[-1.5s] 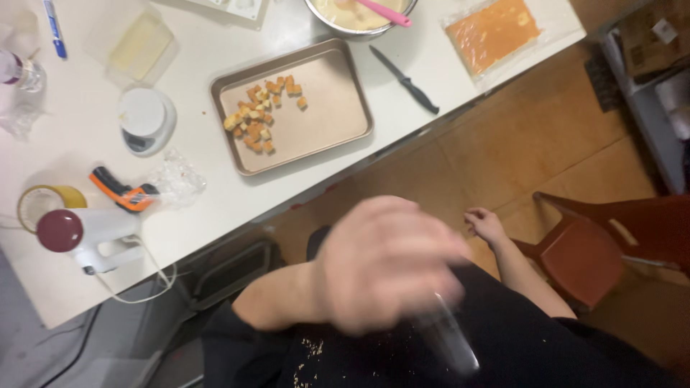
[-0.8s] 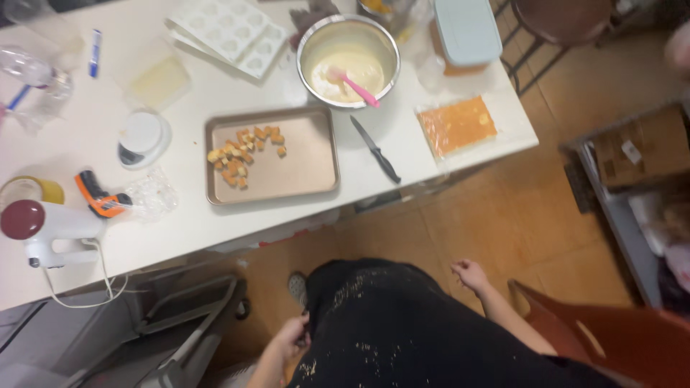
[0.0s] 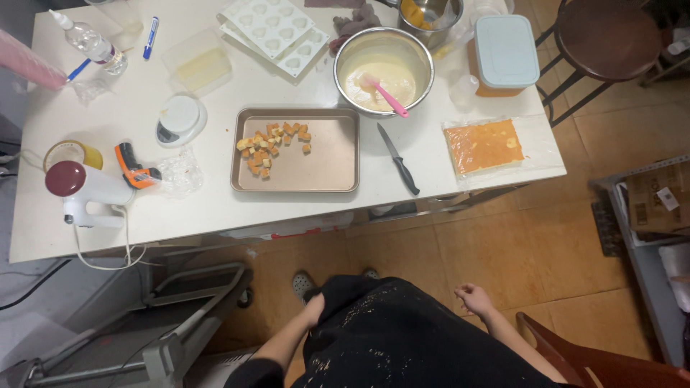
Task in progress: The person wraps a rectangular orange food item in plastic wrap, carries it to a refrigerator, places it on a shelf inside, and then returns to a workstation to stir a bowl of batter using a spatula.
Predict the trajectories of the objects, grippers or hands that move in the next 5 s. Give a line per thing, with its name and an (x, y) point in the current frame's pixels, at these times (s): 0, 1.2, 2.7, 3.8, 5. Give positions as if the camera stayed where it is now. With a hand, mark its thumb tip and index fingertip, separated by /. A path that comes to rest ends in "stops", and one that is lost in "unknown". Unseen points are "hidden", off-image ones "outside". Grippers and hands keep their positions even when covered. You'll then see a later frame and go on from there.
left hand: (333, 305)/(343, 278) outside (397, 259)/(399, 248) (459, 184)/(456, 179) (541, 175)/(518, 192)
right hand: (446, 282)/(447, 283) (542, 179)/(555, 105) (427, 254)/(421, 234) (560, 163)/(557, 166) (514, 139)/(508, 139)

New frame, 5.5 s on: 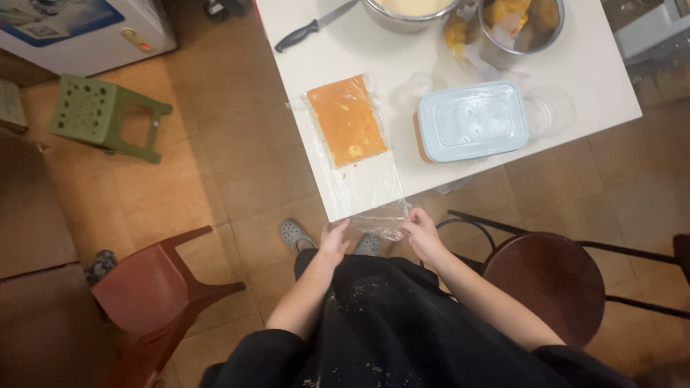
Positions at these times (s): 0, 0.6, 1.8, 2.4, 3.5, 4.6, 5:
rectangular orange cake slab: (346, 121) (346, 121) (346, 121) (346, 121) (358, 157) (358, 170) (356, 174)
clear plastic wrap sheet: (359, 172) (369, 191) (346, 105) (346, 101) (353, 156) (359, 157) (359, 163)
left hand: (352, 212)/(332, 213) (331, 228)/(339, 246) (342, 133)/(344, 107) (338, 129)/(337, 107) (320, 146)/(332, 143) (323, 190)/(318, 189) (329, 193)/(320, 164)
right hand: (395, 218)/(404, 214) (435, 207)/(439, 224) (370, 69)/(370, 71) (353, 122)/(364, 99) (384, 132)/(372, 145) (369, 216)/(370, 212) (370, 212)/(393, 203)

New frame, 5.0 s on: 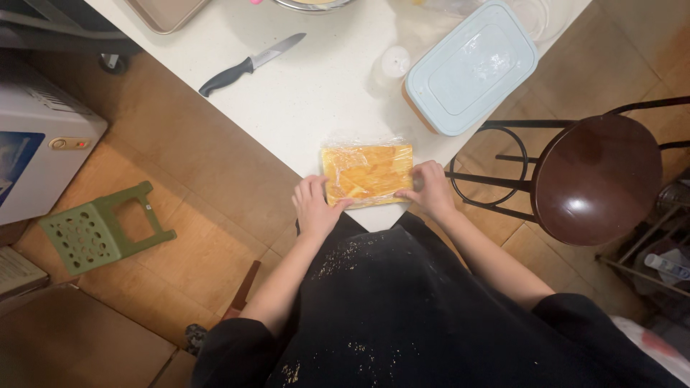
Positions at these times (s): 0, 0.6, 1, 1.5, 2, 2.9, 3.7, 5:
left hand: (350, 202)/(326, 180) (345, 160)/(321, 136) (337, 142)/(334, 139) (348, 144)/(343, 142) (345, 166)/(345, 163) (365, 194)/(350, 148) (357, 199)/(358, 160) outside
right hand: (396, 195)/(413, 174) (396, 151)/(410, 127) (401, 142)/(402, 140) (394, 153)/(399, 151) (403, 163)/(403, 158) (387, 192)/(385, 146) (386, 188)/(391, 148) outside

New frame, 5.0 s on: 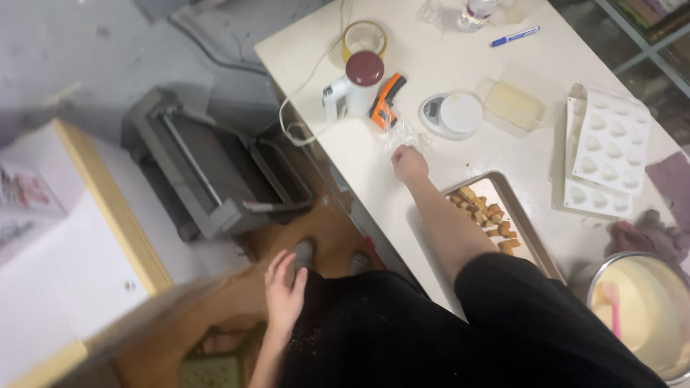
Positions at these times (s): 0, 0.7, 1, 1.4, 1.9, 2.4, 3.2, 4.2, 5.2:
crumpled clear plastic wrap: (402, 140) (428, 270) (476, 385) outside outside outside outside outside outside
left hand: (304, 269)/(293, 253) (418, 250)/(416, 252) (466, 327)/(460, 332) outside outside outside outside outside outside
right hand: (392, 151)/(393, 151) (455, 287)/(446, 279) outside outside outside outside outside outside outside

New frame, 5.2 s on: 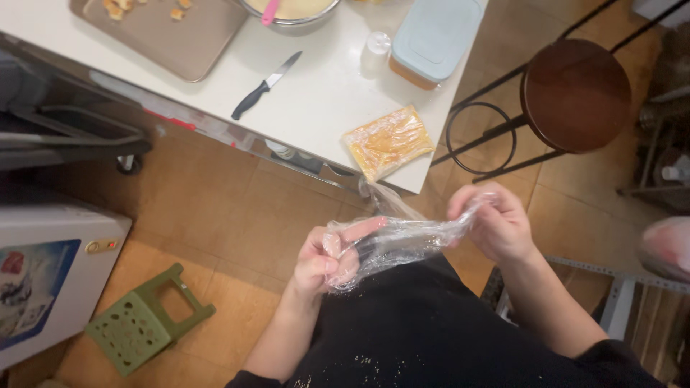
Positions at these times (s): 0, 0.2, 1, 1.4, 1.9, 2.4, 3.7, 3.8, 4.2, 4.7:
crumpled clear plastic wrap: (397, 239) (411, 295) (400, 154) (382, 163) (392, 165) (378, 145) (367, 118) (374, 119) (439, 162) (432, 209)
left hand: (333, 260)/(328, 265) (328, 310)/(319, 307) (366, 163)/(358, 128) (342, 164)/(324, 136) (361, 161)/(337, 124) (341, 160)/(323, 121) (318, 135)/(304, 102) (327, 140)/(314, 109) (381, 176)/(378, 155) (469, 231)/(474, 212)
right hand: (485, 204)/(472, 209) (511, 295)/(508, 302) (435, 119)/(442, 114) (402, 122)/(405, 113) (419, 151)/(412, 173) (404, 106)/(402, 94) (408, 66)/(407, 59) (421, 74)/(420, 61) (520, 110)/(490, 88) (504, 205)/(473, 190)

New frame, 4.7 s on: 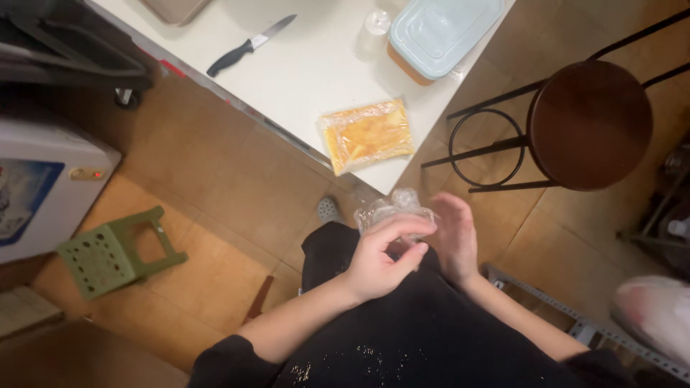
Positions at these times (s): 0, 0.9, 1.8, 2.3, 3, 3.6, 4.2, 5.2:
crumpled clear plastic wrap: (395, 213) (511, 232) (444, 197) (484, 188) (392, 207) (368, 152) (370, 149) (375, 153)
left hand: (420, 246)/(428, 229) (466, 230)/(471, 223) (412, 191)/(408, 184) (440, 178)/(452, 181) (334, 199)/(338, 199) (312, 131)/(315, 134) (332, 129)/(326, 122) (354, 159)/(348, 144)
right hand: (473, 226)/(449, 203) (526, 208)/(515, 208) (455, 186)/(428, 180) (523, 165)/(483, 161) (446, 176)/(428, 166) (417, 113)/(413, 99) (415, 109)/(424, 101) (407, 143)/(407, 127)

